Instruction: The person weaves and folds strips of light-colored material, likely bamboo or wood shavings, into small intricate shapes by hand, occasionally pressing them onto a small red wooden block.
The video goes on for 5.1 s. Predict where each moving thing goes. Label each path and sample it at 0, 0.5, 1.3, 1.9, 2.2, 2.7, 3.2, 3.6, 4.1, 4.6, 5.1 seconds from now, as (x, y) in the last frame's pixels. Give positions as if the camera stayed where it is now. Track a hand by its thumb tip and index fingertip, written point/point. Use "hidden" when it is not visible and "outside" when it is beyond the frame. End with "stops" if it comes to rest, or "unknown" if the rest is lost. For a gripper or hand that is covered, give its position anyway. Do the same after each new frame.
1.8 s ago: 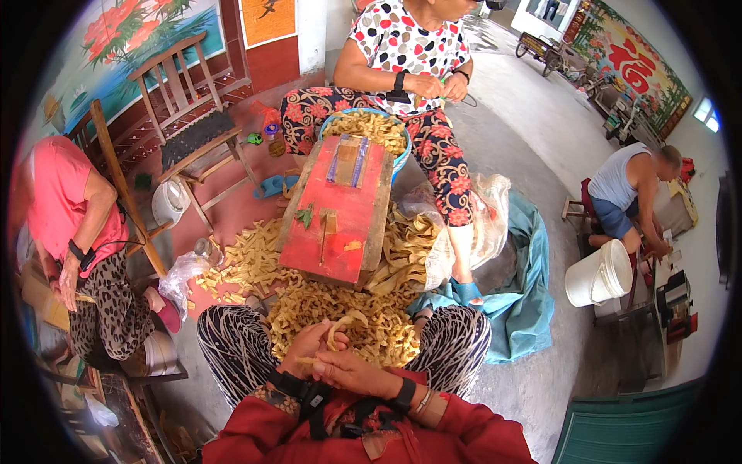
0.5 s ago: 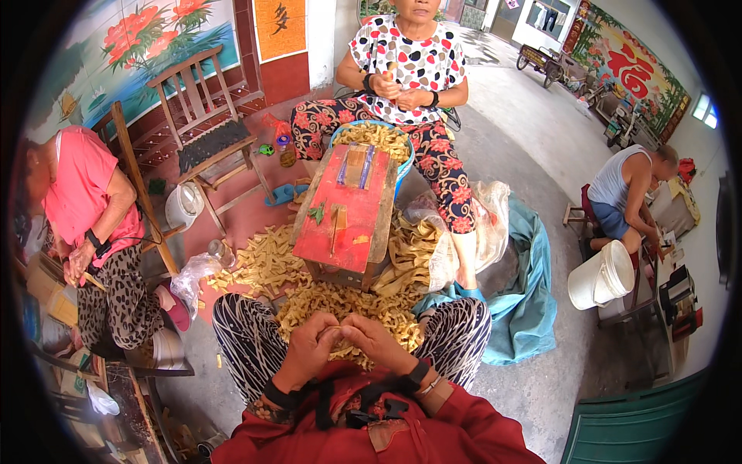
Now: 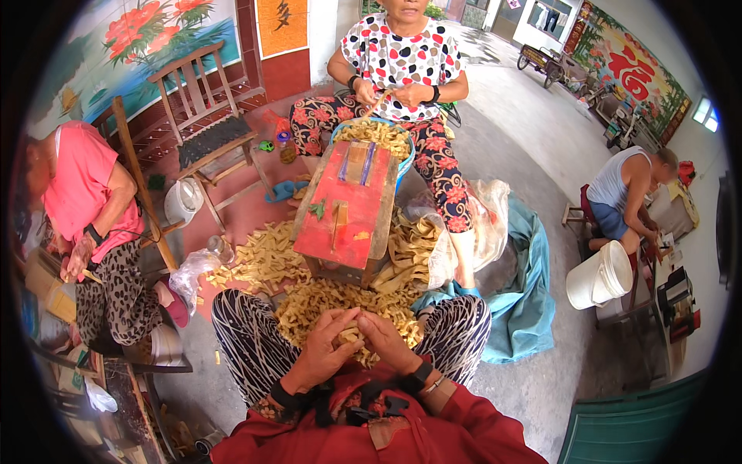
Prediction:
pale yellow strip: (350, 335) (347, 326) (324, 330) (346, 318) (342, 314) (329, 237) (336, 283) (324, 338) (341, 299) (332, 324) (334, 329)
left hand: (354, 334)/(353, 308) (331, 313)/(354, 318) (307, 302)/(323, 313) (331, 303)/(344, 314) (332, 303)/(335, 308) (314, 230)/(317, 235) (318, 283)/(312, 290) (327, 309)/(337, 321) (336, 320)/(339, 327) (328, 321)/(324, 319) (345, 331)/(344, 304)
right hand: (355, 321)/(348, 328) (362, 313)/(359, 315) (353, 337)/(353, 345) (369, 327)/(378, 333) (358, 323)/(363, 331) (356, 241)/(370, 249) (349, 289)/(358, 293) (311, 360)/(318, 365) (349, 299)/(340, 311) (334, 316)/(337, 327) (347, 318)/(346, 330)

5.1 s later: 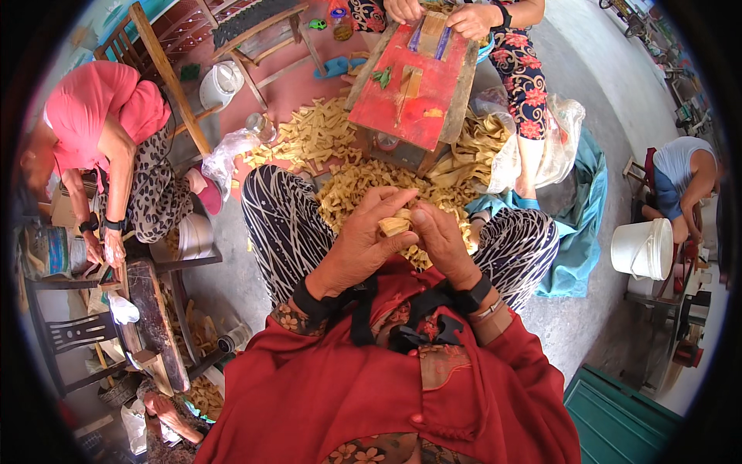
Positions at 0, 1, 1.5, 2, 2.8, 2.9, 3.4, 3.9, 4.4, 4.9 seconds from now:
pale yellow strip: (395, 224) (404, 202) (381, 206) (402, 132) (361, 232) (349, 258) (384, 199) (388, 202) (382, 209) (378, 225)
left hand: (410, 228)/(414, 193) (381, 187)/(400, 198) (398, 204)/(399, 205) (384, 124)/(384, 127) (388, 208)/(387, 222) (391, 216)/(394, 231) (371, 204)/(379, 217) (379, 225)/(380, 225) (375, 232)/(375, 218) (371, 215)/(376, 211)
right hand: (414, 211)/(407, 226) (439, 217)/(439, 220) (413, 220)/(410, 228) (439, 138)/(447, 146) (381, 226)/(386, 223) (366, 253)/(371, 248) (392, 229)/(387, 235) (397, 202)/(399, 215) (392, 214)/(399, 229) (388, 225)/(389, 224)

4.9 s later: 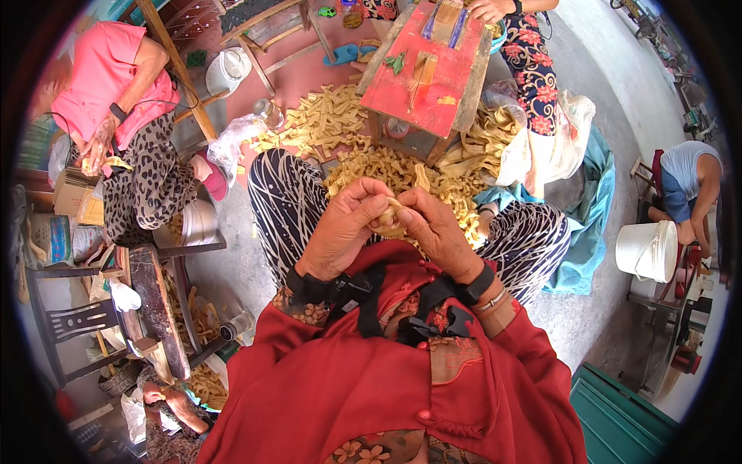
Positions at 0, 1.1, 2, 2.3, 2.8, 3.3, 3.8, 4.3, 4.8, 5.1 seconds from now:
pale yellow strip: (391, 211) (409, 218) (412, 222) (431, 211) (467, 188) (427, 197) (413, 216) (428, 98) (436, 120) (414, 173)
left hand: (384, 200)/(390, 196) (384, 186)/(417, 195) (373, 200)/(373, 202) (379, 216)/(392, 206) (423, 207)/(435, 230) (402, 198)/(418, 205) (391, 202)/(389, 204) (405, 88)/(406, 90) (399, 100)/(398, 105) (395, 157)/(395, 169)
right hand: (402, 211)/(401, 211) (452, 224)/(452, 224) (447, 240)/(455, 234) (469, 223)/(481, 216) (443, 248)/(441, 241) (462, 196)/(467, 184) (432, 221)/(438, 228) (450, 104)/(461, 112) (449, 132)/(458, 137) (429, 178)/(435, 174)

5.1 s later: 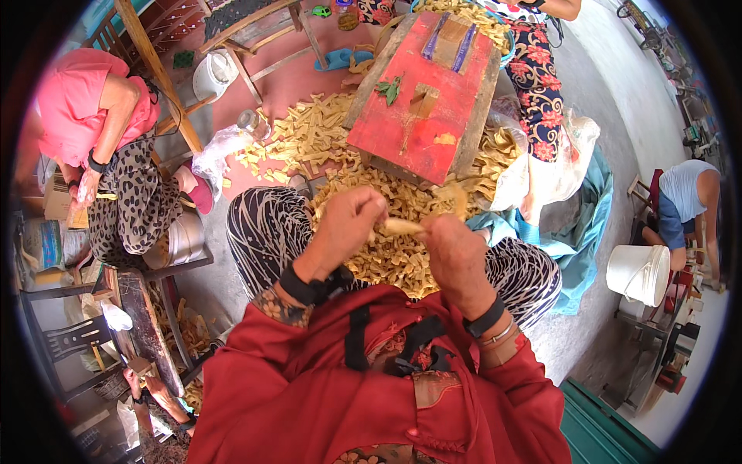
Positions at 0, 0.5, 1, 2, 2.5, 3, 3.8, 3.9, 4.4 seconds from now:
pale yellow strip: (403, 226) (399, 235) (396, 236) (384, 252) (389, 259) (394, 255) (397, 261) (400, 259) (383, 264)
left hand: (384, 205)/(384, 216) (391, 243)/(407, 257) (379, 239)/(392, 258) (381, 257)/(381, 250) (374, 257)/(383, 242) (399, 261)/(412, 242) (378, 235)/(414, 239) (386, 240)/(417, 246) (408, 270)/(407, 266)
right hand: (419, 235)/(426, 232) (408, 267)/(397, 278) (421, 258)/(413, 251) (394, 257)/(393, 263) (399, 258)/(396, 259) (414, 250)/(404, 259) (413, 277)/(419, 272) (414, 276)/(420, 270) (409, 279)/(415, 273)

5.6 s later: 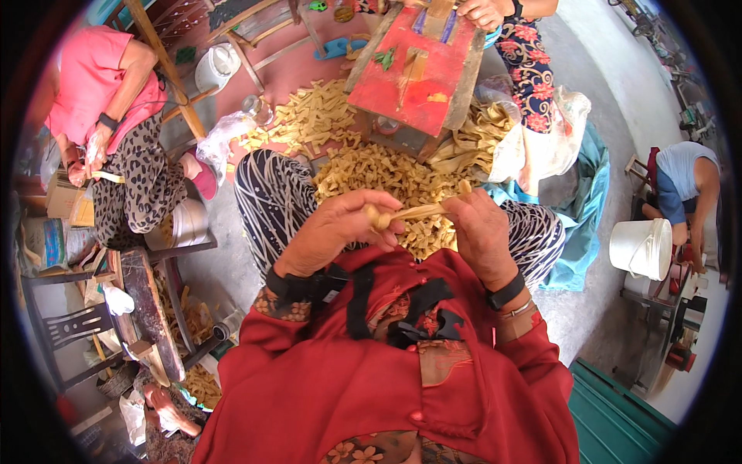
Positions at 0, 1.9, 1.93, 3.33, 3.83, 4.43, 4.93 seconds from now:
pale yellow strip: (408, 213) (405, 212) (404, 212) (397, 198) (400, 201) (404, 205) (407, 207)
left hand: (370, 207)/(393, 205) (403, 212)/(404, 199) (402, 211)/(401, 196) (393, 201)/(398, 202) (401, 209)/(405, 203) (402, 214)/(405, 207) (401, 220)/(404, 205)
right hand: (450, 219)/(445, 205) (398, 215)/(398, 219) (398, 215)/(398, 219) (413, 207)/(410, 198) (410, 212)/(411, 206) (409, 209)/(412, 201) (405, 212)/(411, 210)

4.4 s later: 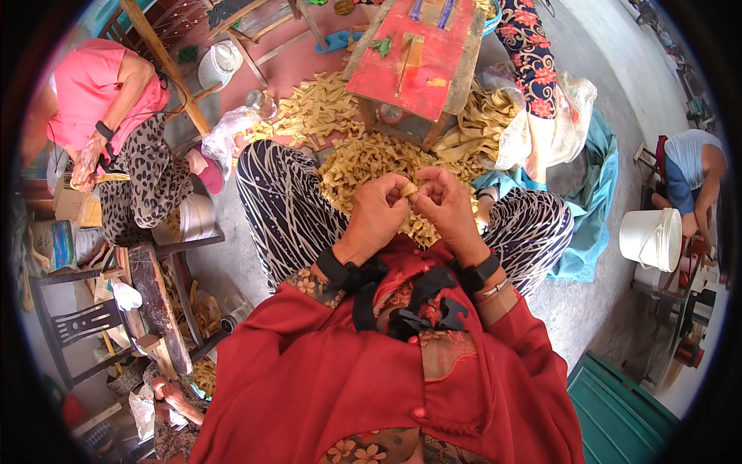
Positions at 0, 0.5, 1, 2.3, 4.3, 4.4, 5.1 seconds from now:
pale yellow strip: (409, 189) (412, 192) (417, 187) (437, 199) (438, 204) (438, 204) (432, 205)
left hand: (407, 199)/(410, 191) (407, 204)/(409, 190) (410, 197)/(407, 187) (414, 210)/(430, 197) (418, 213)/(418, 211) (418, 213)/(418, 210) (413, 204)/(409, 205)
right hand: (414, 193)/(417, 185) (411, 196)/(417, 194) (419, 189)/(424, 188) (448, 184)/(443, 196) (460, 185)/(449, 210) (456, 186)/(443, 206) (446, 195)/(449, 201)

